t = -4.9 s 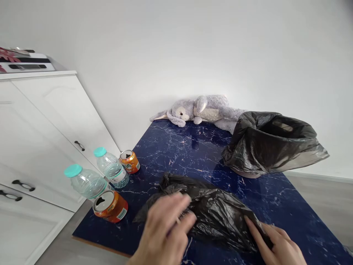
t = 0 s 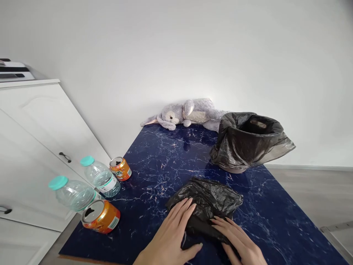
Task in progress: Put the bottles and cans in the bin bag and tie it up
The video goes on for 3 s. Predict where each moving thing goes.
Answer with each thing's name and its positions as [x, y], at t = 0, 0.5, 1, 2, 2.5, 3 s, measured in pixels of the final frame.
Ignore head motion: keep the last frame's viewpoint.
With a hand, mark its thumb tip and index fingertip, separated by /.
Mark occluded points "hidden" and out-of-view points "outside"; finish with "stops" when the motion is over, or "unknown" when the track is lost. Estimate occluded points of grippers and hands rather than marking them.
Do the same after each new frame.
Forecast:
folded black plastic bag: [205, 208] [216, 227] [211, 218] [268, 200] [272, 207] [272, 207]
left hand: [198, 243]/[198, 204] [186, 231]/[190, 235] [186, 206]/[185, 193] [173, 208]/[173, 202] [165, 210]/[166, 210] [160, 214]/[163, 213]
right hand: [220, 238]/[208, 225] [245, 225]/[240, 215] [202, 238]/[199, 212] [262, 213]/[258, 193] [231, 238]/[221, 225] [208, 229]/[205, 208]

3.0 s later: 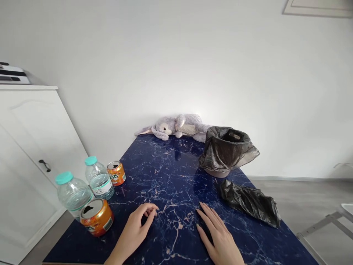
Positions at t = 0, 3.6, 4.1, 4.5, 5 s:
gray-brown waste bin: [225, 151] [189, 168] [179, 178] [182, 184] [182, 184]
black bin liner: [227, 151] [189, 168] [179, 178] [182, 184] [182, 184]
right hand: [199, 228]/[196, 208] [206, 163]/[199, 156] [205, 168]/[198, 155] [200, 164]/[199, 164] [195, 173]/[194, 174]

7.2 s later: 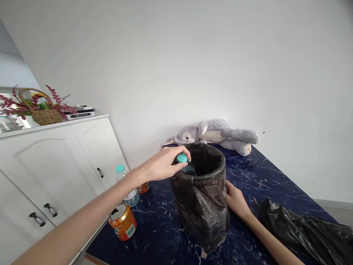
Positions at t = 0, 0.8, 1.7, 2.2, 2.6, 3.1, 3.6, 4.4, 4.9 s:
clear bottle with teal cap: [186, 166] [178, 173] [178, 173] hidden hidden hidden hidden hidden hidden
clear bottle with teal cap: [129, 190] [129, 190] [189, 158] hidden hidden hidden hidden hidden hidden
orange soda can: [143, 187] [143, 187] [143, 187] [143, 187] [142, 183] [172, 144] [157, 221] stops
orange soda can: [123, 222] [123, 222] [123, 222] [123, 222] [123, 222] [123, 222] [123, 222] [136, 160] [202, 175]
left hand: [187, 163]/[190, 161] [128, 163]/[124, 158] [185, 153]/[188, 142] [153, 148]/[154, 145] [147, 177]/[146, 171] [168, 145]/[166, 132] [169, 160]/[171, 149] [139, 163]/[136, 150] [181, 150]/[181, 141]

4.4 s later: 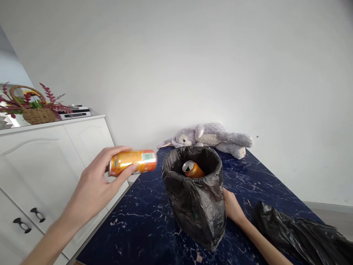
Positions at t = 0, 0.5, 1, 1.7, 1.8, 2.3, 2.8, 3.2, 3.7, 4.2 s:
black bin liner: [195, 198] [195, 198] [195, 195] [209, 235] [210, 242] [206, 225] [185, 207] [190, 234] [192, 219] [194, 210]
orange soda can: [133, 162] [199, 177] [199, 177] [199, 177] [199, 177] [199, 177] [199, 177] [199, 177] hidden hidden
left hand: [137, 166]/[133, 153] [178, 153]/[178, 144] [169, 158]/[167, 164] [177, 205]/[158, 220] [175, 224]/[155, 237] [154, 190]/[166, 209] [137, 159]/[137, 161] [106, 177]/[110, 169] [120, 201]/[122, 202] [151, 189]/[156, 173]
right hand: [216, 195]/[213, 195] [216, 195]/[214, 195] [211, 194]/[210, 194] [245, 186]/[222, 190] [244, 189]/[225, 187] [251, 171]/[239, 159] [261, 155]/[246, 133] outside/[315, 178] unknown

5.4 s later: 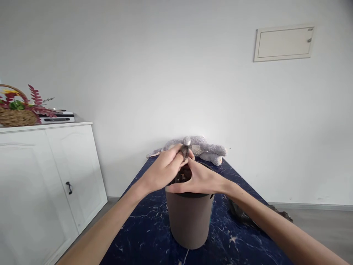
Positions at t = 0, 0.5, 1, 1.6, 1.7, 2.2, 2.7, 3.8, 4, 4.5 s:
black bin liner: [184, 169] [192, 172] [193, 179] [192, 176] [189, 175] [188, 175] [187, 178] [186, 179] [184, 179] [188, 184]
left hand: [187, 151]/[195, 161] [186, 167]/[169, 147] [187, 172]/[189, 172] [188, 168]/[189, 173] [183, 156]/[188, 162] [187, 156]/[186, 155] [178, 161]/[176, 163] [180, 153]/[176, 166] [177, 155]/[169, 167] [170, 155]/[169, 163]

